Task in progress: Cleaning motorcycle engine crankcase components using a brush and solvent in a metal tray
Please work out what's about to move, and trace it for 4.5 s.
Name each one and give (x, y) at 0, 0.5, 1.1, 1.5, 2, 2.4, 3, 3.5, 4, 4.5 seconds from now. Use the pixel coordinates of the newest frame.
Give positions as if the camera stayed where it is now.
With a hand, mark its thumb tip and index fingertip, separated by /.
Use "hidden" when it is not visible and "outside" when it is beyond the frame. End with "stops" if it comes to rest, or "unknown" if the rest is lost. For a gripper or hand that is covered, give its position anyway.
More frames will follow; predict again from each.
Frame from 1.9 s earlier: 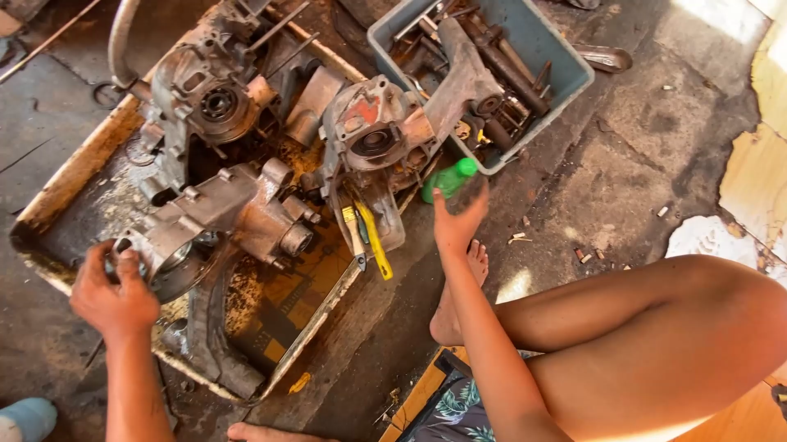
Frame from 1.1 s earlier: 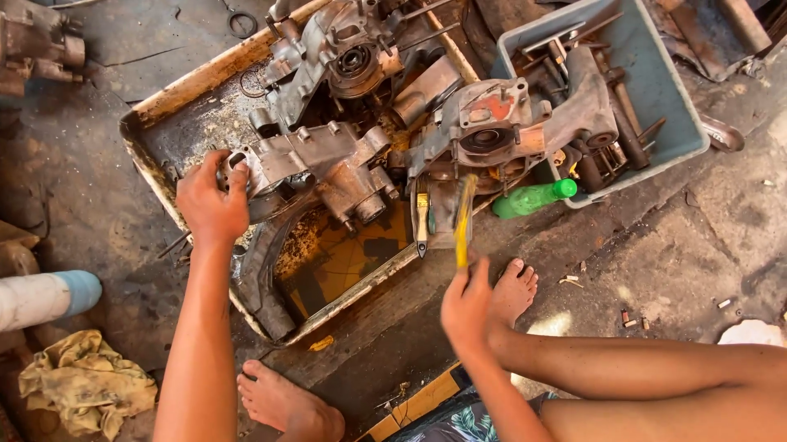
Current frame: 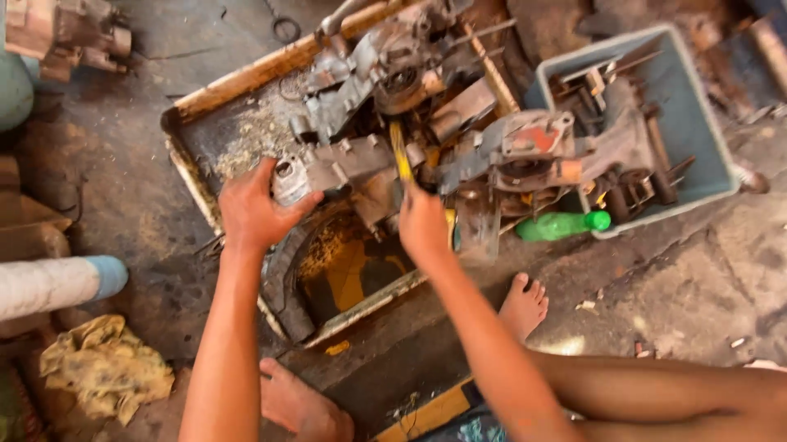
yellow-handled wire brush: (401, 157) (400, 161) (404, 149) (402, 143) (400, 142) (399, 150) (402, 191) (401, 158) (399, 159) (400, 204)
right hand: (405, 200)/(401, 182) (399, 205)/(402, 181) (410, 196)/(406, 178) (410, 181)/(405, 168) (411, 180)/(404, 164) (409, 192)/(402, 177) (401, 230)/(400, 207) (404, 195)/(398, 180) (395, 200)/(389, 181) (398, 244)/(390, 223)

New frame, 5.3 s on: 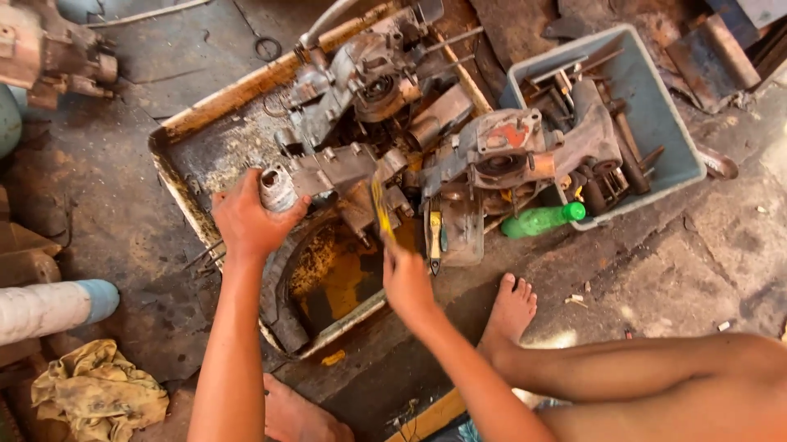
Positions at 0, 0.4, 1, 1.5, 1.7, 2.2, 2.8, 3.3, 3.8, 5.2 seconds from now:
yellow-handled wire brush: (384, 216) (388, 220) (377, 220) (395, 218) (390, 226) (400, 213) (397, 225) (380, 219) (375, 260) (375, 183)
right hand: (386, 253)/(379, 233) (397, 264)/(390, 238) (383, 260)/(374, 235) (393, 242)/(394, 232) (390, 264)/(388, 246) (400, 250)/(397, 234) (402, 262)/(400, 259) (388, 259)/(381, 230) (396, 285)/(394, 282) (398, 176)/(405, 154)

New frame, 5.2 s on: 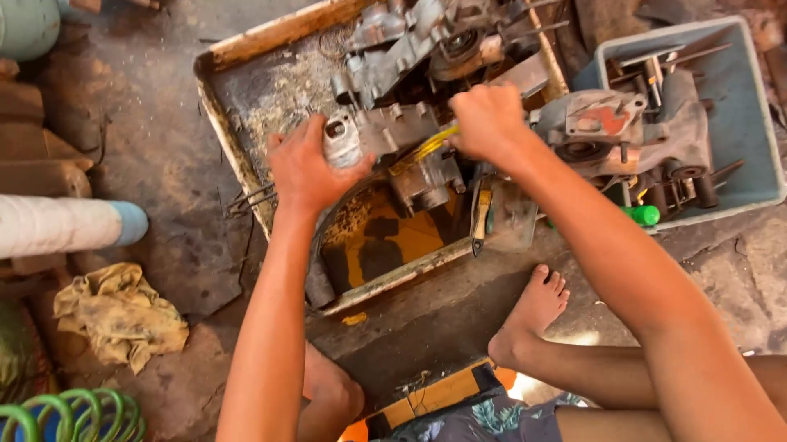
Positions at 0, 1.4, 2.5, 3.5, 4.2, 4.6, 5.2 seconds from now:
yellow-handled wire brush: (427, 147) (433, 136) (421, 150) (422, 156) (441, 146) (444, 139) (419, 165)
right hand: (454, 143)/(466, 119) (462, 131)/(483, 118) (442, 153)/(464, 139) (437, 162)/(461, 145) (456, 125)/(485, 120) (465, 126)/(489, 111) (442, 153)/(457, 132)

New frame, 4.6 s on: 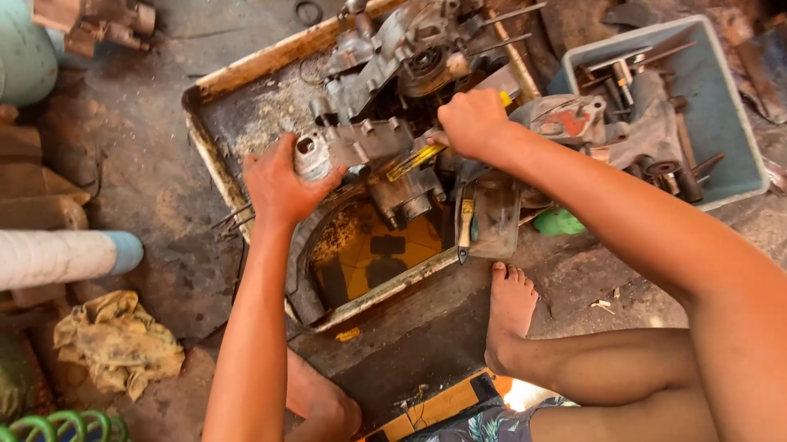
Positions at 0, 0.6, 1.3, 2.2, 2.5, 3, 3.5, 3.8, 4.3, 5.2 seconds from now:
yellow-handled wire brush: (422, 156) (401, 181) (388, 194) (410, 157) (398, 176) (411, 165) (402, 188) (417, 173) (407, 191) (383, 203)
right hand: (440, 142)/(463, 127) (422, 169)/(434, 148) (401, 186)/(424, 165) (423, 146)/(450, 119) (402, 174)/(433, 148) (422, 153)/(457, 128) (411, 179)/(442, 151) (424, 165)/(454, 136) (419, 183)/(453, 164) (399, 191)/(413, 170)

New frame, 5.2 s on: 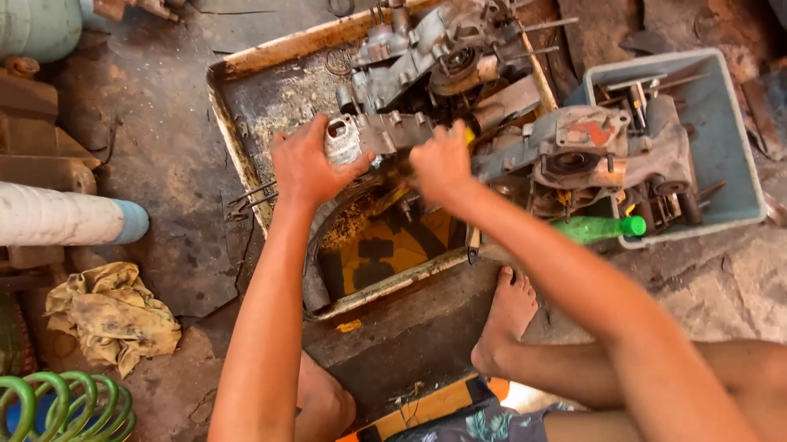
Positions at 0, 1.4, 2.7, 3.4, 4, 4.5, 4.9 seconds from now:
yellow-handled wire brush: (396, 195) (430, 194) (427, 200) (425, 199) (432, 186) (435, 193) (442, 211)
right hand: (412, 185)/(428, 164) (452, 223)/(440, 203) (440, 236)/(434, 208) (435, 226)/(427, 202) (445, 223)/(442, 194) (441, 227)/(439, 202) (446, 247)/(447, 222)

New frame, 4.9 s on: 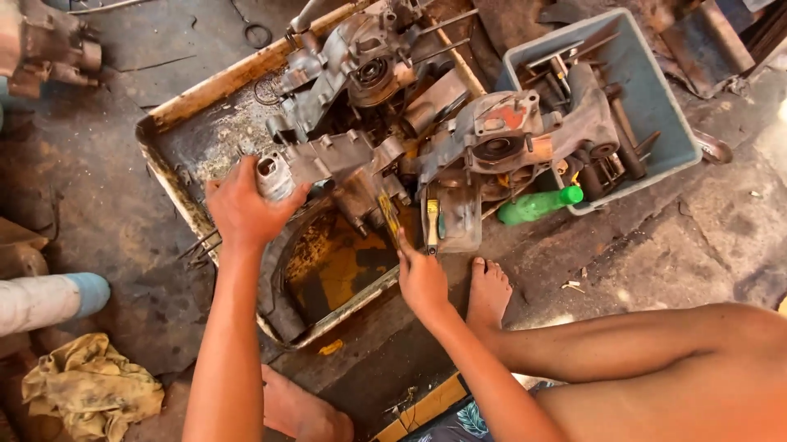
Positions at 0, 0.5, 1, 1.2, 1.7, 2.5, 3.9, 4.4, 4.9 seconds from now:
yellow-handled wire brush: (392, 222) (377, 206) (385, 215) (390, 178) (383, 206) (387, 147) (380, 144) (374, 159) (372, 142)
right hand: (401, 256)/(400, 232) (391, 240)/(387, 214) (399, 254)/(394, 225) (402, 217)/(399, 191) (395, 239)/(392, 215) (396, 186)/(394, 153) (384, 169)/(393, 153) (386, 191)/(382, 180) (375, 168)/(374, 158)

